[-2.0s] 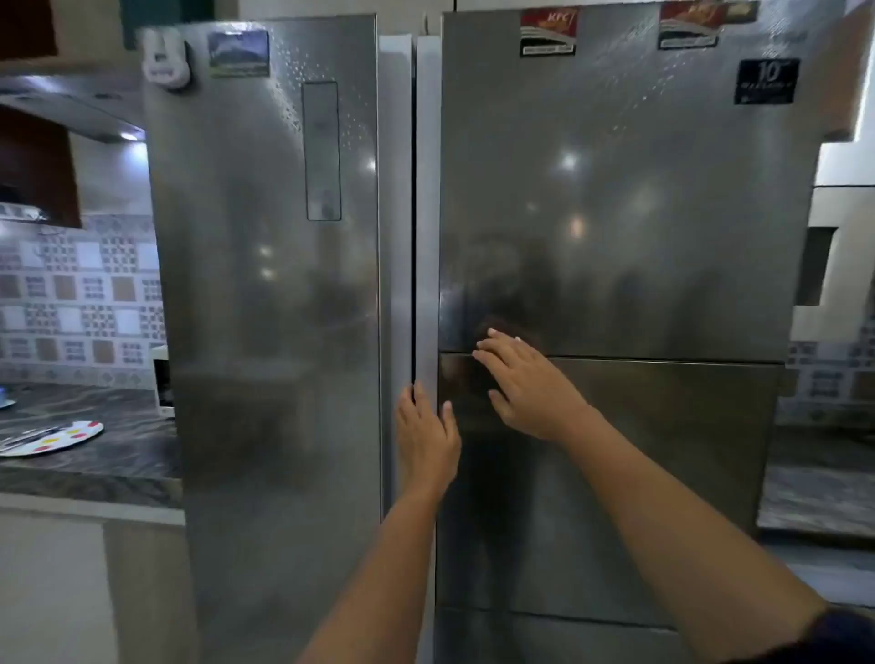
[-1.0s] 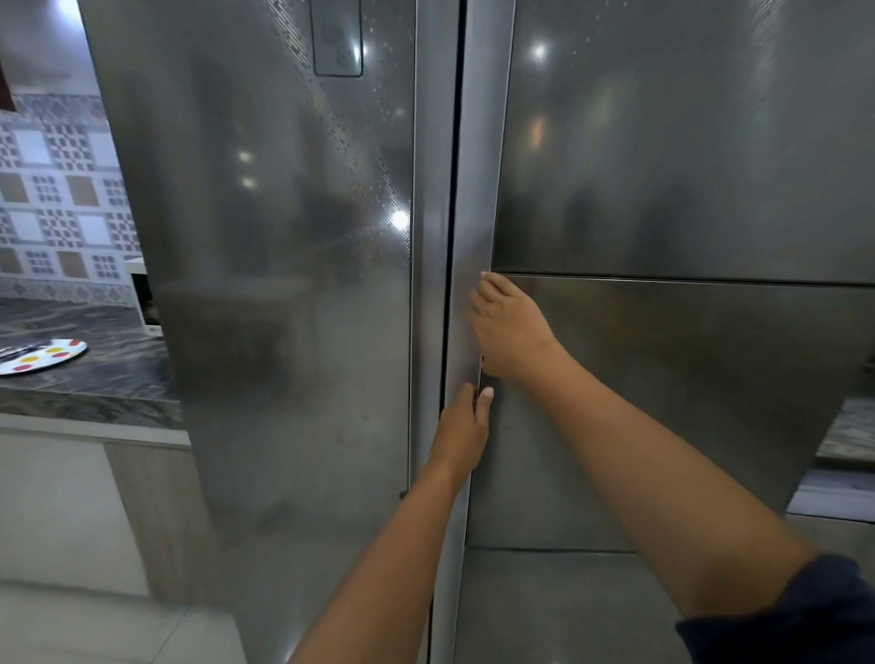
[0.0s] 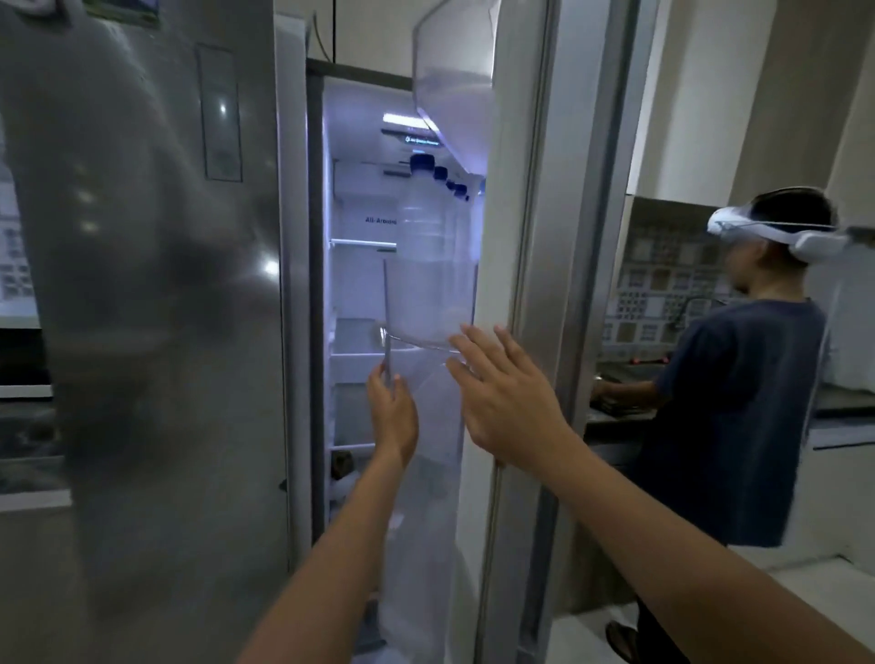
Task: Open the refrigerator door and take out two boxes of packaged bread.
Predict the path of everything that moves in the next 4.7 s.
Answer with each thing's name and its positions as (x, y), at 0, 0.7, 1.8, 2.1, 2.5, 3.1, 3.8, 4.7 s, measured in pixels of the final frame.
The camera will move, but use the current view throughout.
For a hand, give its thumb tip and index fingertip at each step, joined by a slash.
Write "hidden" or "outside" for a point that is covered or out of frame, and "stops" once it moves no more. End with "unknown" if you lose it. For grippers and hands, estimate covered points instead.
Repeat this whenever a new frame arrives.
stainless steel refrigerator door: (513, 342) (648, 345) (672, 330) (675, 329) (682, 336) (551, 360) stops
left hand: (397, 372)/(388, 358) (574, 307)/(546, 277) (680, 321)/(683, 280) (666, 329)/(672, 290) (580, 351)/(579, 321) (374, 335)/(369, 330) (389, 329)/(376, 341) (406, 333)/(396, 323)
right hand: (469, 392)/(462, 366) (635, 353)/(639, 295) (719, 309)/(757, 281) (721, 313)/(759, 278) (638, 345)/(657, 312) (442, 344)/(444, 338) (416, 339)/(432, 334) (422, 340)/(434, 328)

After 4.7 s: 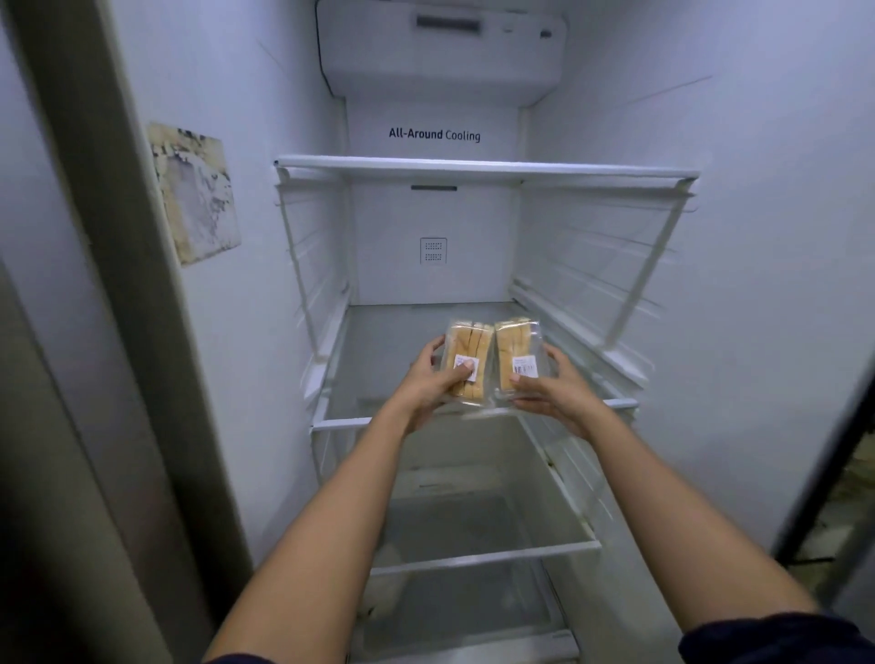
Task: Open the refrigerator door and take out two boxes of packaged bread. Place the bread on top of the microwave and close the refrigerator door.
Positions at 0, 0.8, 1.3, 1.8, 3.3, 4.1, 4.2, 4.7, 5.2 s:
clear plastic sandwich box: (468, 363) (454, 536) hidden hidden outside outside outside outside outside
clear plastic sandwich box: (520, 357) (588, 554) hidden hidden outside outside outside outside outside
left hand: (474, 369)/(452, 340) (466, 556)/(411, 455) unknown
right hand: (509, 385)/(531, 349) (577, 639)/(624, 477) unknown

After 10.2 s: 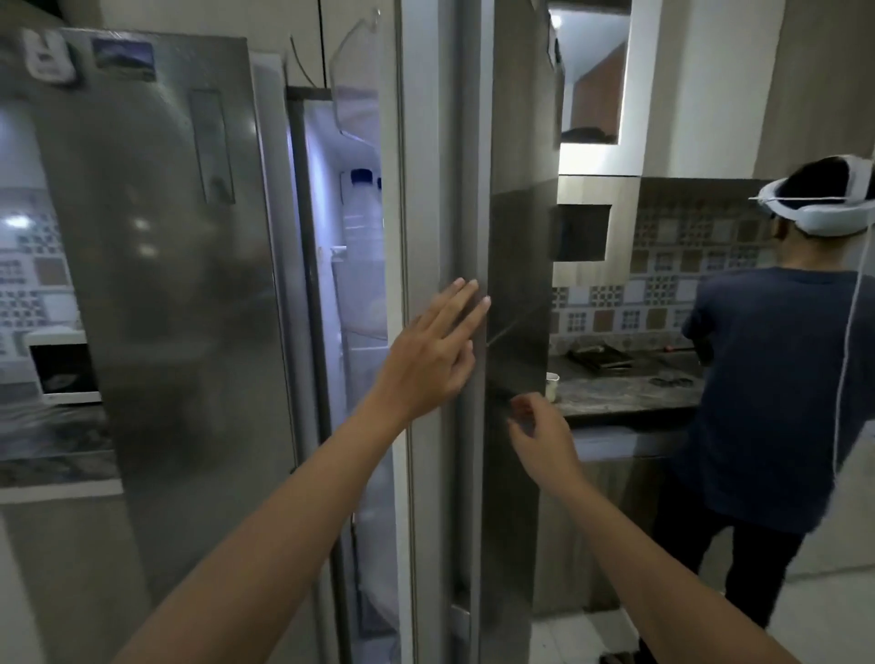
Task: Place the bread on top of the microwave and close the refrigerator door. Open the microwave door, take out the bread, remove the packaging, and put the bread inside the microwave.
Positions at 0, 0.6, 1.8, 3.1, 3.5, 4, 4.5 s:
stainless steel refrigerator door: (472, 356) (448, 274) (451, 276) hidden hidden hidden hidden
left hand: (469, 341)/(478, 295) (394, 285)/(380, 240) (373, 289)/(355, 256) outside outside outside (97, 351)/(103, 353)
right hand: (505, 422)/(506, 404) (432, 293)/(450, 254) (402, 292)/(409, 259) outside outside (12, 349)/(23, 343) (127, 339)/(137, 332)

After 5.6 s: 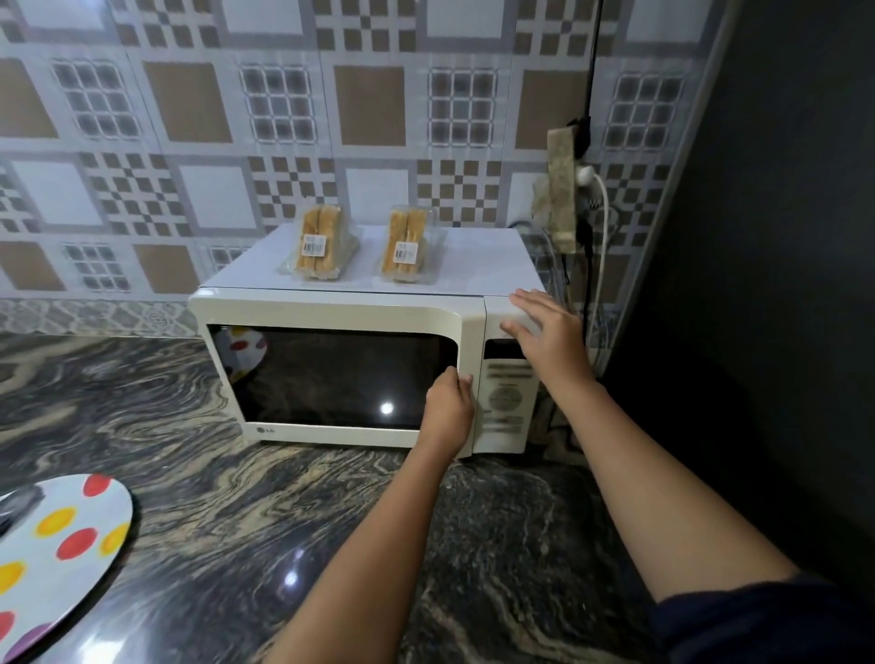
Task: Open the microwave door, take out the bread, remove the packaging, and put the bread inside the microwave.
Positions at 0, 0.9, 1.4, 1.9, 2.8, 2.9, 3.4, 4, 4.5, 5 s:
white microwave door with dark window: (342, 376) (317, 430) (159, 520) (65, 516) (40, 512) stops
left hand: (467, 375)/(466, 395) (400, 498)/(388, 525) outside/(143, 661) outside outside outside (282, 280)/(265, 251) (347, 237)/(297, 224) (349, 238)/(317, 223) (345, 255)/(307, 219)
right hand: (505, 324)/(515, 296) (463, 349)/(475, 347) (6, 614)/(18, 553) outside outside/(60, 577) (126, 633)/(165, 551) (391, 313)/(402, 287) (373, 237)/(437, 228) (380, 243)/(428, 231) (387, 263)/(444, 230)

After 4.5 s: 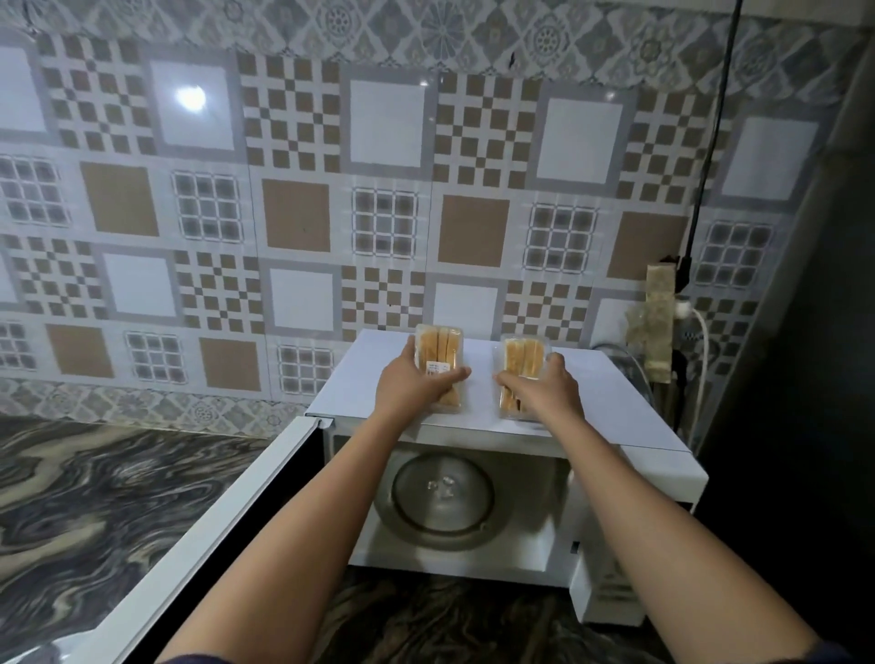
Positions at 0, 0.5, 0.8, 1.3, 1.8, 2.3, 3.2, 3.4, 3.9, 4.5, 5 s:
clear plastic sandwich box: (439, 367) (444, 381) (475, 506) outside outside outside outside outside outside outside outside
clear plastic sandwich box: (521, 376) (557, 409) (609, 536) outside outside outside stops
left hand: (472, 369)/(424, 343) (480, 394)/(428, 346) (529, 529)/(462, 459) outside outside outside outside outside outside outside outside
right hand: (497, 373)/(540, 359) (528, 407)/(581, 371) (568, 544)/(635, 486) outside outside outside outside outside outside outside outside

